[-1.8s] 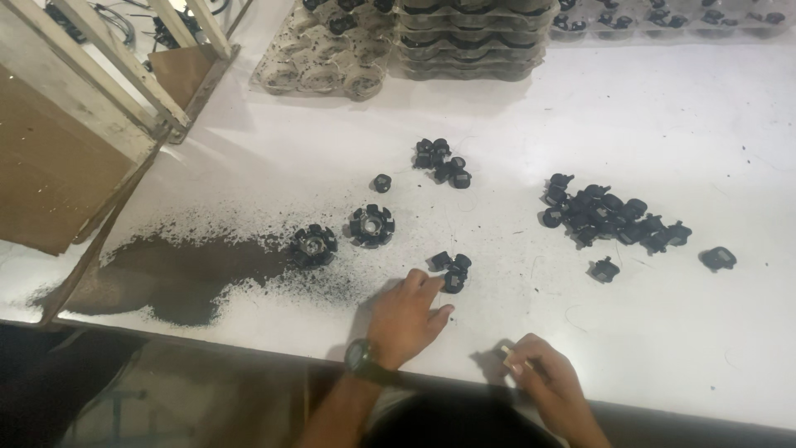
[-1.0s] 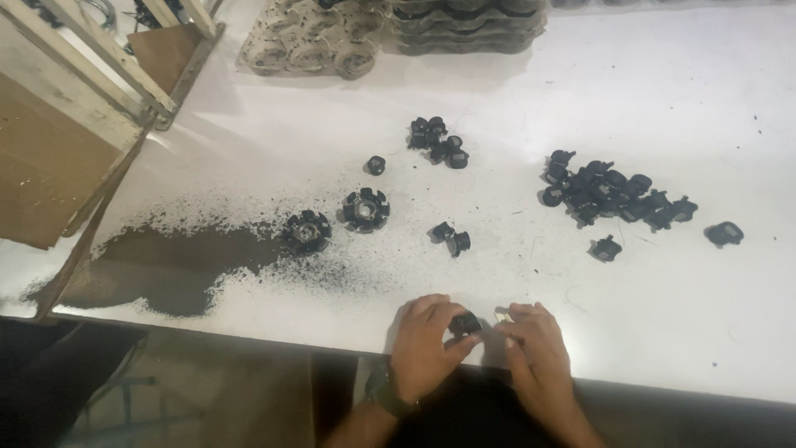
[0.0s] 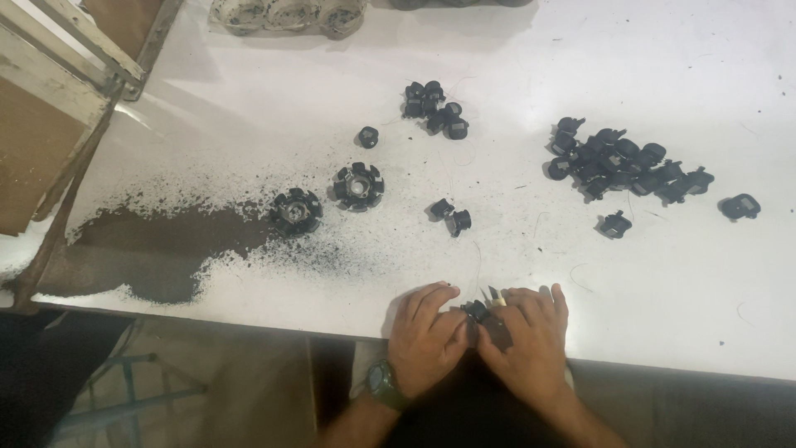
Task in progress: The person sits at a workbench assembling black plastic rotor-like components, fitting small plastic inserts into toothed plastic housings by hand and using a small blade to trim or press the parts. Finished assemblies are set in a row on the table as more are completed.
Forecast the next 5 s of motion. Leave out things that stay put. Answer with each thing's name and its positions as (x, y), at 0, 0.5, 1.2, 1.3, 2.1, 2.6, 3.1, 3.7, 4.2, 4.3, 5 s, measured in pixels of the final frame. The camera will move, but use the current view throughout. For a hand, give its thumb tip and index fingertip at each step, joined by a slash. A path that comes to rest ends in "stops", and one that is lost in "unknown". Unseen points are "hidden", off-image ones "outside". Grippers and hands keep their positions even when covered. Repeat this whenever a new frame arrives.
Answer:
small blade with taped handle: (496, 300) (498, 318) (484, 330) (482, 330) (482, 330) (482, 330) (482, 331) (482, 332) (491, 340) stops
right hand: (482, 331)/(493, 309) (497, 331)/(501, 319) (483, 342)/(483, 332) (483, 343)/(482, 332) (481, 341)/(483, 333) (481, 337)/(486, 333) (479, 337)/(485, 332) (480, 339)/(485, 335) (488, 343)/(495, 332) (486, 345)/(494, 333) (482, 348)/(485, 334)

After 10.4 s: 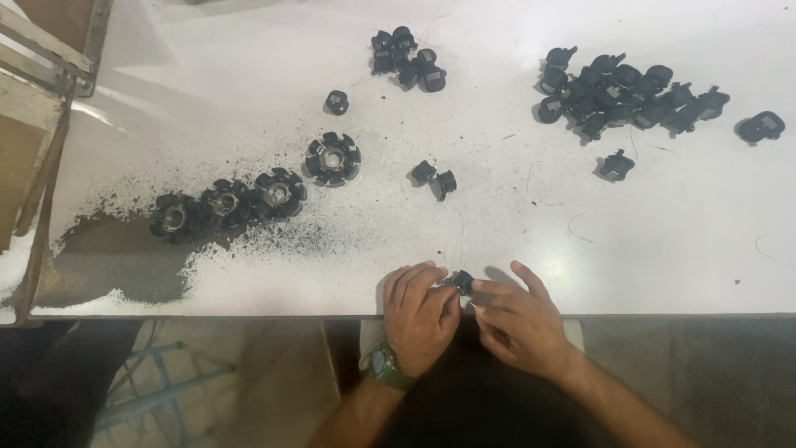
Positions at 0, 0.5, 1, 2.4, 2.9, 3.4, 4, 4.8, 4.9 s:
small blade with taped handle: (480, 309) (469, 301) (467, 297) (487, 265) (486, 264) (482, 270) (488, 258) (474, 290) (474, 290)
right hand: (478, 318)/(480, 311) (475, 307)/(472, 302) (472, 301)/(470, 298) (475, 304)/(480, 276) (474, 303)/(482, 275) (473, 309)/(479, 285) (479, 299)/(484, 273) (474, 302)/(475, 288) (474, 302)/(475, 287)

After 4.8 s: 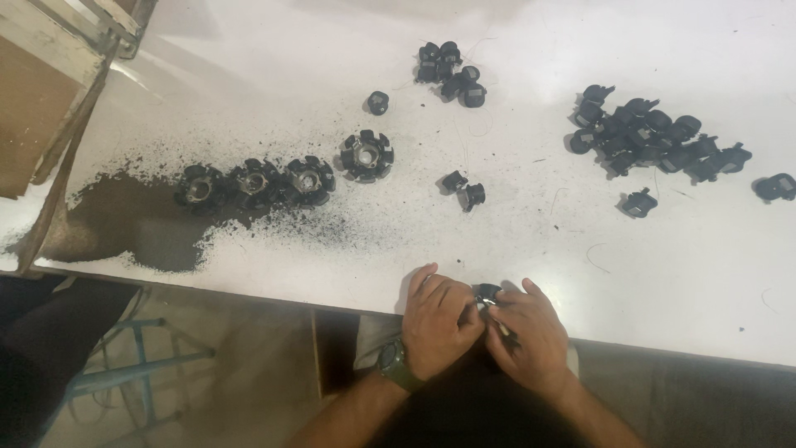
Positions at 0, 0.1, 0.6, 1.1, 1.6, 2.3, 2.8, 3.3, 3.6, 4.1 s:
small blade with taped handle: (493, 309) (493, 309) (569, 261) (556, 283) (551, 289) (520, 256) (514, 270) (521, 266) (509, 300) (504, 311)
small black plastic insert: (486, 294) (487, 294) (562, 242) hidden hidden hidden hidden hidden hidden hidden
small black plastic insert: (471, 197) (471, 197) (471, 197) (471, 197) (479, 190) (495, 279) stops
left hand: (470, 303)/(468, 299) (470, 303)/(469, 300) (470, 307)/(469, 302) (435, 287)/(437, 274) (472, 206)/(501, 187) (485, 293)/(491, 257) (482, 297)/(496, 274) (480, 300)/(477, 284) (484, 297)/(484, 285) (479, 294)/(478, 284)
right hand: (490, 320)/(495, 307) (490, 320)/(495, 306) (556, 272)/(568, 259) (561, 288)/(562, 272) (558, 297)/(557, 281) (499, 301)/(512, 264) (497, 307)/(510, 275) (505, 301)/(513, 276) (507, 311)/(516, 295) (499, 311)/(502, 298)

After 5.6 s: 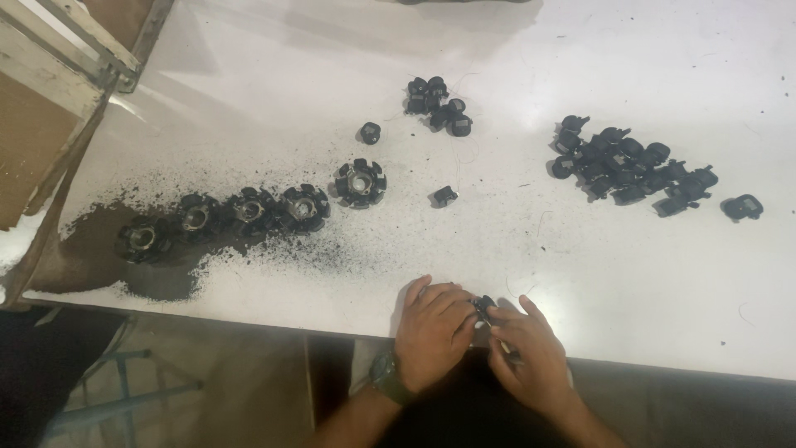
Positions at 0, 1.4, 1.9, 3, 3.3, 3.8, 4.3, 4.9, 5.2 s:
small blade with taped handle: (500, 339) (509, 293) (514, 298) (511, 302) (507, 300) (498, 342) (496, 344) (495, 341) (643, 248)
small black plastic insert: (484, 306) (492, 309) (495, 314) (492, 320) (491, 319) (487, 318) (484, 318) (482, 319) hidden
left hand: (471, 315)/(471, 308) (472, 312)/(472, 293) (474, 321)/(475, 312) (475, 323)/(473, 314) (473, 324)/(470, 318) (475, 325)/(469, 320) (467, 327)/(463, 326) stops
right hand: (493, 340)/(497, 329) (497, 328)/(506, 301) (498, 335)/(508, 308) (498, 341)/(504, 316) (498, 340)/(505, 310) (491, 346)/(499, 331) (487, 341)/(496, 329) (491, 336)/(492, 325) (628, 257)/(645, 247)

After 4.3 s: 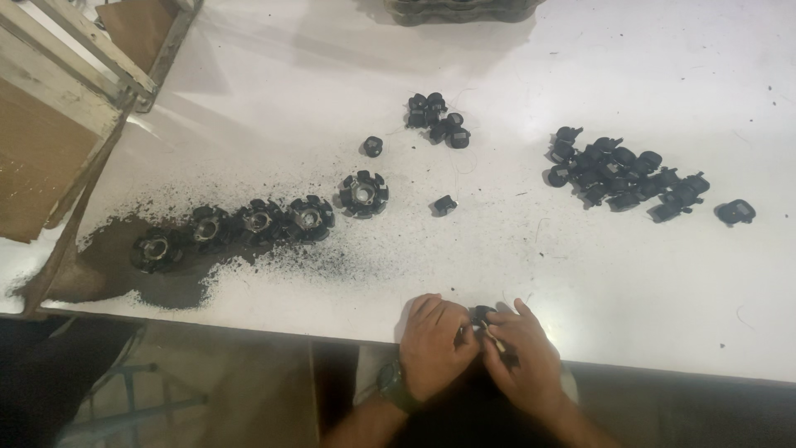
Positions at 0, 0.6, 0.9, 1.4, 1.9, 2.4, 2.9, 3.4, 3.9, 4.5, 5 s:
small blade with taped handle: (495, 341) (494, 339) (634, 246) (498, 312) (531, 283) (504, 286) (502, 300) (502, 299) (503, 299) (509, 303) (500, 336)
small black plastic insert: (443, 205) (443, 205) (443, 205) (443, 205) (461, 225) (469, 310) (495, 319) (493, 317) (491, 318) (486, 311) (484, 310)
left hand: (467, 325)/(462, 323) (467, 327)/(463, 324) (466, 330)/(465, 326) (439, 271)/(430, 246) (465, 241)/(463, 220) (473, 326)/(465, 301) (470, 334)/(491, 309) (480, 323)/(486, 310) (483, 323)/(488, 312) (478, 326)/(476, 315) (476, 319)/(473, 310)
right hand: (486, 340)/(494, 326) (491, 334)/(491, 324) (620, 254)/(635, 244) (502, 322)/(499, 310) (536, 302)/(526, 297) (496, 334)/(502, 295) (496, 338)/(503, 306) (496, 333)/(505, 305) (495, 335)/(504, 306) (502, 329)/(507, 313) (492, 338)/(496, 321)

